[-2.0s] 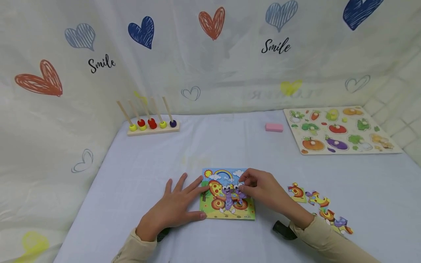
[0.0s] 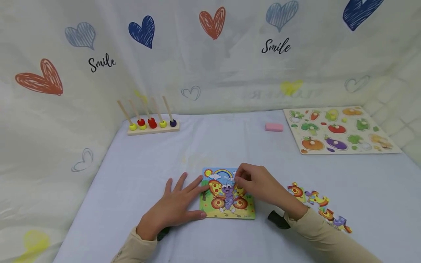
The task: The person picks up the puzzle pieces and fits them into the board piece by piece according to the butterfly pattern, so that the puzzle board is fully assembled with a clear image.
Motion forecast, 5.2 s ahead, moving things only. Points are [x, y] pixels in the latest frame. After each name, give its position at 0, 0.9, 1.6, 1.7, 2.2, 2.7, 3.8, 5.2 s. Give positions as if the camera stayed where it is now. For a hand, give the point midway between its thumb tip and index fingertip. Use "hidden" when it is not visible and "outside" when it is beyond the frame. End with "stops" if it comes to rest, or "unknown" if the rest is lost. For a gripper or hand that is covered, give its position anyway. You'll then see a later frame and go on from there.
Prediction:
yellow spotted wing puzzle piece: [317, 198] [317, 198] [317, 198] [317, 198] [316, 197] [317, 196] [321, 193] [257, 185]
right hand: [241, 182] [293, 181] [324, 188] [326, 189] [320, 197] [315, 201] [319, 196] [266, 182]

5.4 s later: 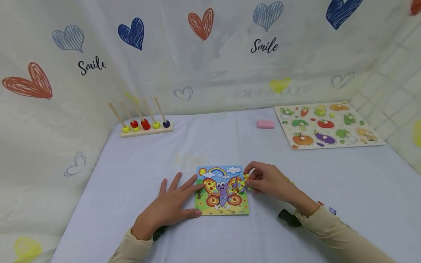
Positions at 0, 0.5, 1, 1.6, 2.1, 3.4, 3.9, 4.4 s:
yellow spotted wing puzzle piece: [241, 183] [235, 184] [234, 185] [233, 186] [234, 184] stops
green corner puzzle piece: [305, 218] [305, 218] [305, 218] [305, 218] [305, 218] [305, 218] [303, 214] [298, 211]
right hand: [251, 180] [240, 182] [240, 183] [240, 186] [243, 181] [300, 201] [303, 217] [294, 214]

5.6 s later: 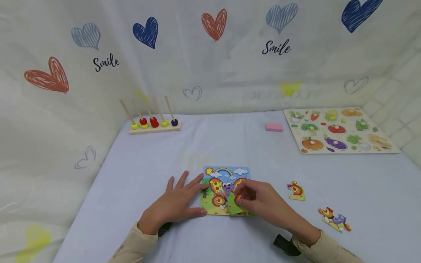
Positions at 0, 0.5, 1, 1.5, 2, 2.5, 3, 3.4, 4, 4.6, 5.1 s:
green corner puzzle piece: [236, 203] [216, 198] [210, 201] [214, 202] stops
purple butterfly body puzzle piece: [335, 219] [335, 219] [335, 219] [335, 219] [335, 219] [335, 219] [336, 216] [336, 215] [288, 205] [248, 199] [227, 200]
right hand: [240, 200] [222, 196] [219, 197] [226, 204] [284, 196] [332, 206] [336, 218] [335, 215] [290, 204] [252, 200] [233, 198]

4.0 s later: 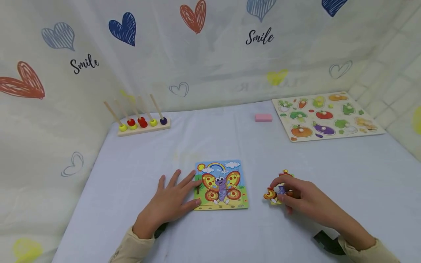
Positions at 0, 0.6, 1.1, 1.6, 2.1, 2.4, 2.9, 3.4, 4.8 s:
purple butterfly body puzzle piece: [278, 194] [238, 191] [219, 194] stops
right hand: [279, 194] [243, 192] [224, 192] [223, 192] [224, 191] [233, 184] [266, 168] [285, 174] [288, 183]

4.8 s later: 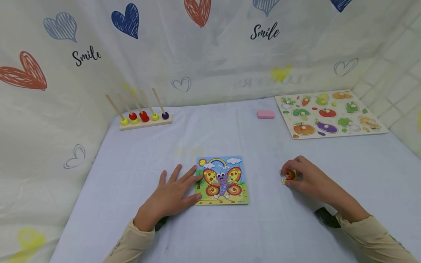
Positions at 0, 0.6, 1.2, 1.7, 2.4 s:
orange wing corner puzzle piece: [289, 175] [287, 175] [275, 180] [262, 183] [243, 185]
right hand: [290, 181] [289, 175] [282, 176] [270, 180] [253, 183]

